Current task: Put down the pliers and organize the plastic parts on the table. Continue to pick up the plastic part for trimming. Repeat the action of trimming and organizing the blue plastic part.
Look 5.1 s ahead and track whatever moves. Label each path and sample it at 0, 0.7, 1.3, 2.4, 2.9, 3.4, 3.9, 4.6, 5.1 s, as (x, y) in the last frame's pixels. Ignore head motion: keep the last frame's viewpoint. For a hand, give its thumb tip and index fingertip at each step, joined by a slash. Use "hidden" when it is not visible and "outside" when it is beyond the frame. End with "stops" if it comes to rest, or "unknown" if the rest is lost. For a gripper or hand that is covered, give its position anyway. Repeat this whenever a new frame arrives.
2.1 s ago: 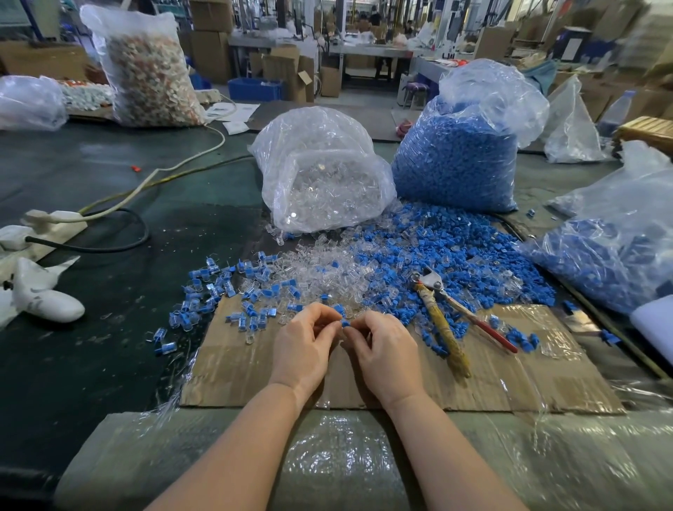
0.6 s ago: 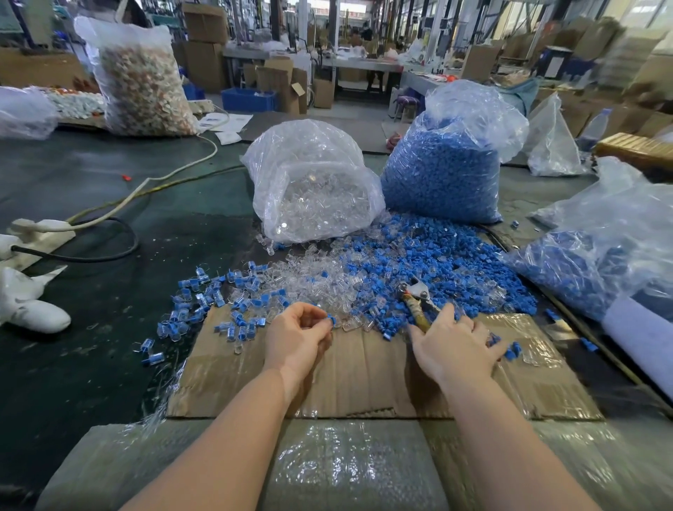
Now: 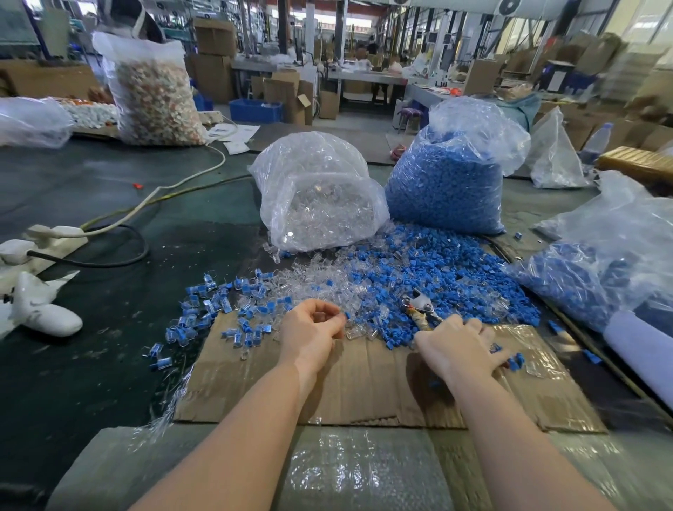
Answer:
pliers with yellow and red handles: (424, 319) (372, 307) (354, 329) (361, 329) (426, 317) (427, 319) (434, 326) stops
small blue and clear plastic part: (343, 315) (332, 303) (320, 303) (323, 302) hidden hidden hidden hidden hidden
small blue plastic part: hidden (425, 418) (425, 418) (425, 418) (425, 418) (428, 423) (351, 329) hidden hidden
left hand: (341, 315)/(340, 310) (332, 306)/(328, 303) (315, 307)/(316, 302) (318, 304)/(317, 297) (312, 316)/(307, 294) (431, 419)/(435, 400) (356, 334)/(354, 322) (357, 325)/(354, 311) (349, 329)/(357, 307)
right hand: (423, 335)/(450, 325) (376, 317)/(382, 335) (353, 351)/(354, 351) (361, 366)/(353, 340) (409, 325)/(441, 301) (410, 323)/(442, 304) (357, 332)/(353, 330) (379, 323)/(371, 318) (370, 329)/(364, 322)

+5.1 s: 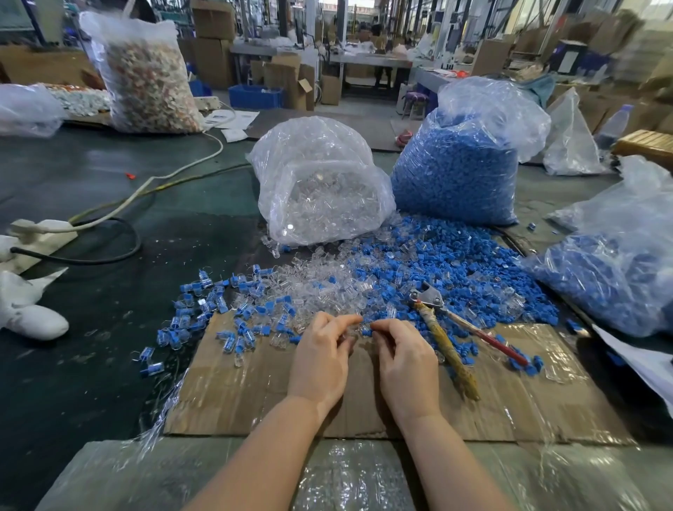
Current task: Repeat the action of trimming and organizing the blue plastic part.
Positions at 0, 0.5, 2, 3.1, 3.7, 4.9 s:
left hand: (354, 331)/(362, 307) (354, 336)/(356, 314) (348, 331)/(353, 324) (354, 341)/(359, 334) (350, 333)/(354, 327) (346, 332)/(353, 318)
right hand: (376, 331)/(369, 324) (373, 333)/(368, 329) (372, 332)/(367, 328) (360, 342)/(362, 342) (359, 343)/(352, 328) (366, 338)/(362, 328)

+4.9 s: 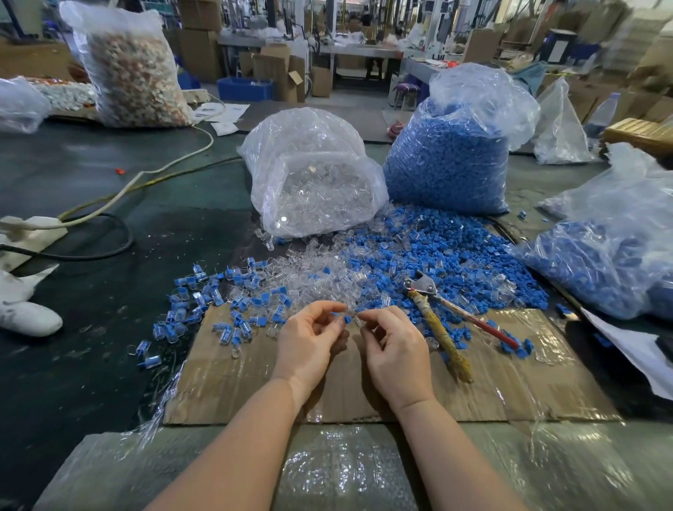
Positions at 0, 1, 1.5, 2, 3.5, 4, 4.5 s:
right hand: (361, 326)/(357, 316) (363, 330)/(355, 323) (359, 331)/(352, 319) (350, 329)/(345, 320) (352, 334)/(357, 335) (359, 335)/(358, 334) (366, 326)/(364, 322)

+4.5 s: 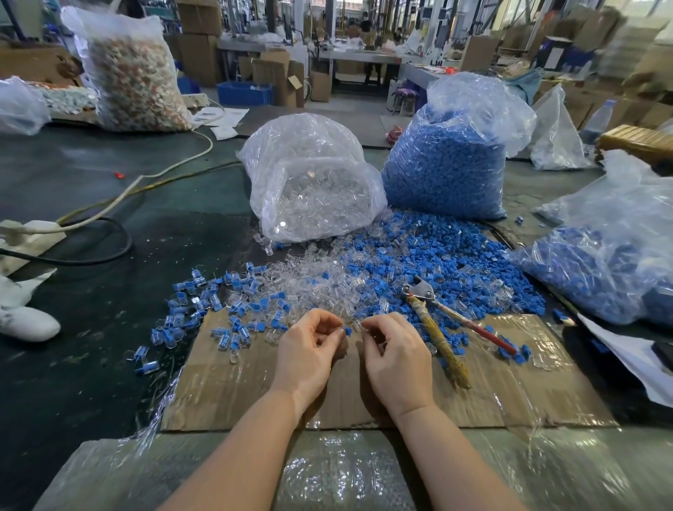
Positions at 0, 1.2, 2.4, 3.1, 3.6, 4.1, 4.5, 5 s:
pliers with yellow and red handles: (439, 321) (439, 321) (389, 314) (375, 322) (371, 320) stops
small blue and clear plastic parts: (348, 331) (348, 307) (348, 309) (338, 289) (334, 287) (333, 293) (336, 299) (336, 294)
left hand: (342, 331)/(344, 325) (344, 311)/(344, 304) (345, 309)/(345, 307) (332, 289)/(333, 286) (326, 290)/(326, 287) (326, 297)/(328, 293) (329, 303)/(331, 299) (329, 296)/(331, 291)
right hand: (364, 332)/(362, 328) (450, 304)/(445, 285) (402, 333)/(414, 303) (390, 367)/(358, 341) (387, 358)/(367, 344) (380, 358)/(368, 350) (386, 353)/(365, 348) (387, 349)/(373, 346)

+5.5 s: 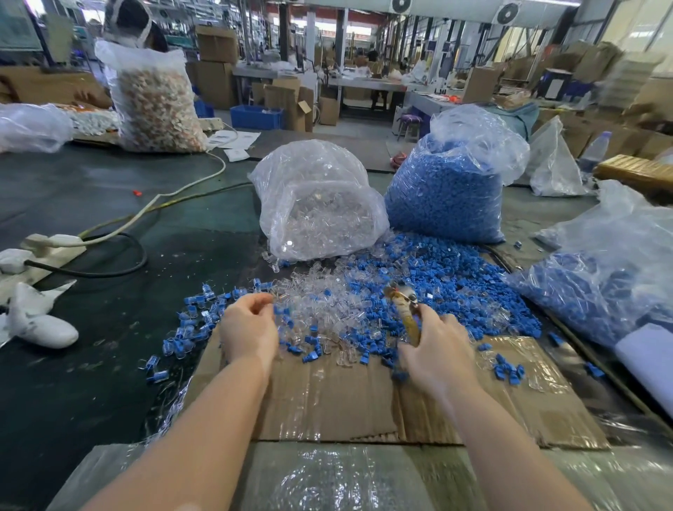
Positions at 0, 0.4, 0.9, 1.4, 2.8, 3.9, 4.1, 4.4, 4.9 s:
pliers with yellow and red handles: (408, 316) (416, 326) (428, 333) stops
left hand: (264, 304)/(271, 295) (261, 309)/(255, 289) (355, 337)/(354, 313) (351, 341)/(352, 337) (347, 346)/(352, 337) (351, 352)/(357, 349) (354, 356)/(359, 351) (351, 352)/(359, 347) (349, 350)/(359, 346)
right hand: (396, 336)/(417, 307) (403, 334)/(434, 308) (375, 343)/(381, 332) (365, 352)/(369, 347) (379, 349)/(375, 349) (363, 357)/(371, 367) (361, 361)/(371, 370) (358, 360)/(367, 365) (356, 365)/(356, 350)

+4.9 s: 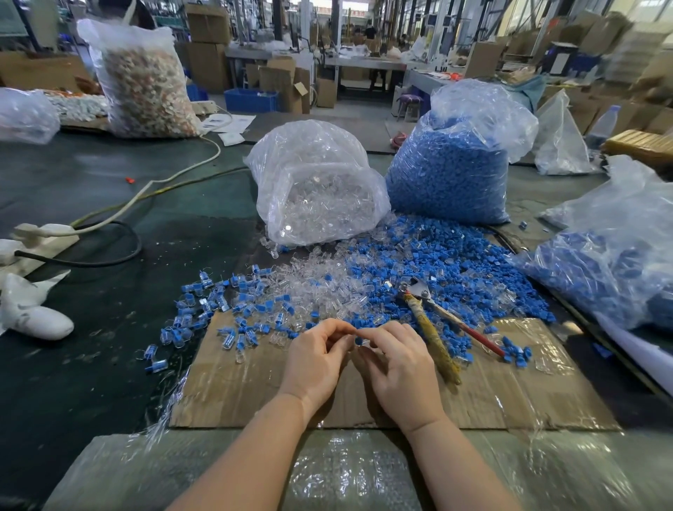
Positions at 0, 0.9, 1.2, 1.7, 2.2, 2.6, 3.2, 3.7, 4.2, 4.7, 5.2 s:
pliers with yellow and red handles: (434, 320) (434, 320) (423, 312) (421, 308) (378, 312) (368, 318) (369, 314) (369, 319) (375, 309) (432, 314) (422, 313)
small blue and clear plastic part: (359, 340) (355, 338) (353, 335) (346, 326) (339, 289) (331, 288) (330, 285) (330, 288) (312, 287) hidden hidden
left hand: (351, 335)/(361, 331) (353, 337)/(357, 332) (351, 336)/(354, 329) (344, 329)/(347, 323) (333, 294)/(334, 290) (324, 293)/(324, 290) (323, 287)/(326, 283) (324, 293)/(326, 286) (305, 291)/(306, 285) (231, 294)/(237, 286) (359, 328)/(362, 311)
right hand: (358, 351)/(358, 335) (388, 324)/(400, 308) (418, 326)/(450, 304) (421, 321)/(447, 312) (384, 336)/(386, 336) (379, 355)/(367, 342) (387, 353)/(375, 338) (388, 347)/(376, 342) (384, 354)/(366, 322) (417, 324)/(451, 296) (409, 316)/(435, 292)

